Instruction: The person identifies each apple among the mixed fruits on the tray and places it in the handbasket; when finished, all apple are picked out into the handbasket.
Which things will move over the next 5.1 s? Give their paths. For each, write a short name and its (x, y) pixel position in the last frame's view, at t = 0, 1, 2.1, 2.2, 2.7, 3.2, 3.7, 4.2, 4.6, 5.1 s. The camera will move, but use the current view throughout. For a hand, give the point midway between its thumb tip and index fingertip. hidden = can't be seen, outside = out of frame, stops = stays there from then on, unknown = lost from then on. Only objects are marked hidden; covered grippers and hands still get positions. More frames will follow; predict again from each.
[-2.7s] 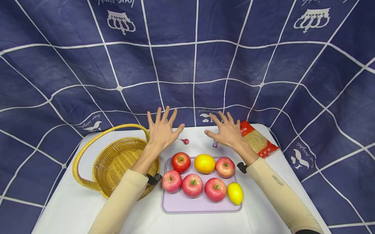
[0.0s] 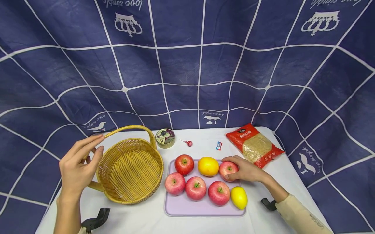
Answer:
pinkish-red apple: (229, 171) (229, 171) (230, 171) (230, 171) (228, 169) (223, 166) (213, 165) (202, 164) (194, 165) (182, 163)
left hand: (95, 143) (89, 147) stops
right hand: (223, 171) (221, 173) (222, 172) (222, 172) (220, 170) (215, 167) (205, 167) (194, 166) (185, 167) (174, 165)

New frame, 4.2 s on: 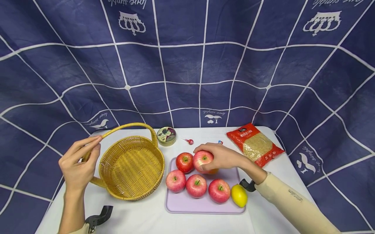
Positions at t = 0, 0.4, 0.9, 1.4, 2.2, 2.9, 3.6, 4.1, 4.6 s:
pinkish-red apple: (203, 161) (195, 162) (183, 160) (173, 159) (160, 159) (154, 159) (148, 159) (146, 160) (145, 167)
right hand: (195, 163) (186, 164) (175, 162) (165, 162) (152, 160) (146, 161) (139, 160) (136, 162) (134, 171)

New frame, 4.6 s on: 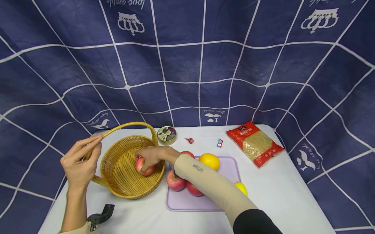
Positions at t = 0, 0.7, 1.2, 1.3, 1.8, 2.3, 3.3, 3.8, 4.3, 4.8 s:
pinkish-red apple: (145, 166) (145, 166) (141, 162) (140, 161) (137, 157) (135, 154) stops
right hand: (135, 170) (137, 168) (132, 163) (131, 162) (129, 157) (127, 154) (127, 153) (135, 158) (154, 161) (181, 162)

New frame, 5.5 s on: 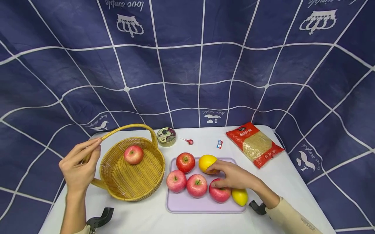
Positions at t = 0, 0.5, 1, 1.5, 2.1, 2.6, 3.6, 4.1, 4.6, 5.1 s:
pinkish-red apple: (220, 191) (218, 193) (218, 193) (218, 193) (217, 192) (216, 190) (214, 188) (211, 187) (205, 187) (196, 185)
right hand: (208, 182) (213, 193) (214, 196) (213, 197) (211, 198) (211, 195) (208, 191) (206, 189) (201, 188) (197, 186)

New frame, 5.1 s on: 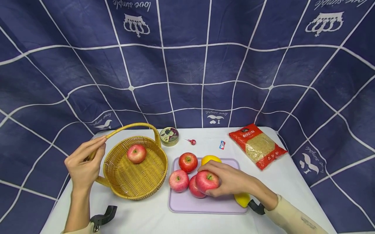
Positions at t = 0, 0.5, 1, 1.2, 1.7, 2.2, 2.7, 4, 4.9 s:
pinkish-red apple: (207, 182) (201, 181) (195, 180) (192, 178) (186, 176) (182, 174) (178, 172) (162, 168) (156, 166)
right hand: (200, 186) (193, 185) (187, 183) (184, 182) (179, 180) (174, 179) (169, 177) (153, 173) (147, 169)

